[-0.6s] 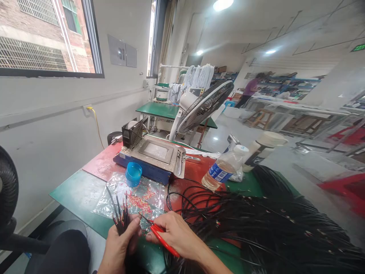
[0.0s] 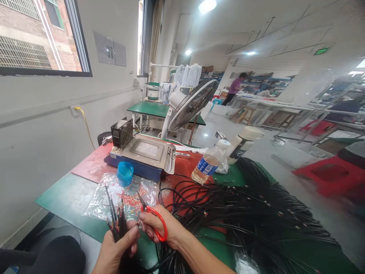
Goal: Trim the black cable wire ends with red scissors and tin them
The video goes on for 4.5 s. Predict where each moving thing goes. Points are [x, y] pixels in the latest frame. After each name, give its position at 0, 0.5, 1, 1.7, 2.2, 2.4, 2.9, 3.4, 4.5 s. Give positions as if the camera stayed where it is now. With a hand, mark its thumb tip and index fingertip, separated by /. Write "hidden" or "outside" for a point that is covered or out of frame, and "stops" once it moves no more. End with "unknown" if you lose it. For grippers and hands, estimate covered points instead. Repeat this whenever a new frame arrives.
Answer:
red-handled scissors: [152, 218] [151, 223] [151, 227] [149, 227] [152, 219] [153, 218] [153, 220] [152, 215] [131, 253]
bundle of black cables: [120, 231] [121, 232] [121, 233] [117, 231] [122, 233] [120, 233] [120, 233] [117, 232] [111, 236]
left hand: [139, 225]/[139, 229] [138, 224]/[140, 237] [136, 227]/[138, 247] [133, 223]/[136, 241] [139, 228]/[138, 249] [136, 226]/[137, 245] [137, 226]/[136, 247] [135, 222]/[137, 241] [128, 225]/[129, 228]
right hand: [140, 212]/[144, 230] [139, 214]/[143, 236] [139, 217]/[143, 239] [136, 229]/[140, 239] [139, 222]/[143, 228] [140, 222]/[141, 225] [143, 213]/[135, 223] [141, 224]/[136, 216] [132, 250]/[128, 244]

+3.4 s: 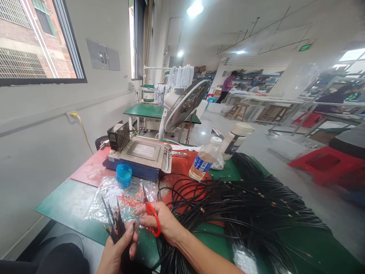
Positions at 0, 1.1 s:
red-handled scissors: [151, 214] [132, 251]
left hand: [135, 222]/[137, 240] [128, 225]/[130, 228]
right hand: [140, 223]/[135, 216] [132, 248]/[129, 243]

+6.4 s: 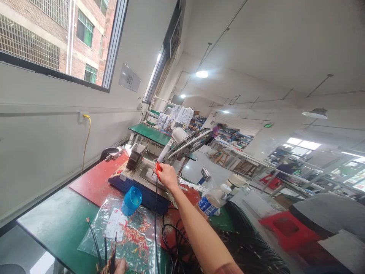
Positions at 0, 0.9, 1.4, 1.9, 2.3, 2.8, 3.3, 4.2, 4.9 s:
red-handled scissors: [158, 169] [184, 202] [209, 234] outside outside outside outside outside outside
bundle of black cables: hidden hidden outside outside outside outside outside [109, 273] [113, 266]
single black cable: [156, 221] [175, 249] [191, 272] hidden hidden hidden hidden hidden hidden

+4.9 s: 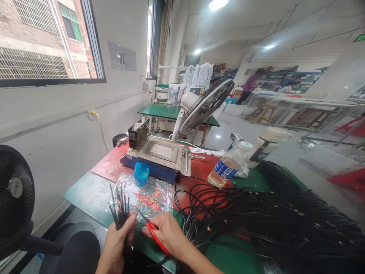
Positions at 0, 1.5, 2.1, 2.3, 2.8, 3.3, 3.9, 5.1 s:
red-handled scissors: [154, 233] [157, 234] [156, 237] [156, 234] [154, 233] [156, 231] [158, 223] [156, 222]
bundle of black cables: [122, 221] [131, 234] [128, 236] [127, 232] [126, 232] [126, 232] [131, 233] [126, 231]
left hand: [136, 213]/[137, 219] [145, 227]/[145, 248] [143, 228]/[142, 246] [141, 227]/[142, 244] [140, 226]/[139, 241] [140, 225]/[141, 243] [144, 232]/[144, 252] [141, 226]/[142, 238]
right hand: [144, 228]/[159, 235] [145, 219]/[150, 243] [143, 222]/[148, 243] [146, 219]/[149, 242] [139, 232]/[145, 242] [145, 222]/[148, 240] [148, 215]/[145, 229] [141, 229]/[142, 221]

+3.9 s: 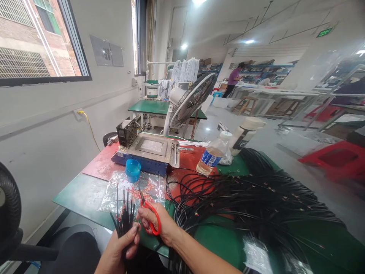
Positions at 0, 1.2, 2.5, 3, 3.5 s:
red-handled scissors: [150, 214] [148, 213] [133, 249] [163, 198] [145, 167]
bundle of black cables: [124, 226] [119, 226] hidden [108, 225] [111, 215]
single black cable: hidden hidden hidden [160, 222] [150, 207]
left hand: [137, 224]/[137, 242] [133, 218]/[136, 229] unknown
right hand: [139, 208]/[138, 221] [133, 221]/[135, 214] [131, 242]/[128, 240] [150, 190]/[149, 189] [136, 162]/[139, 164]

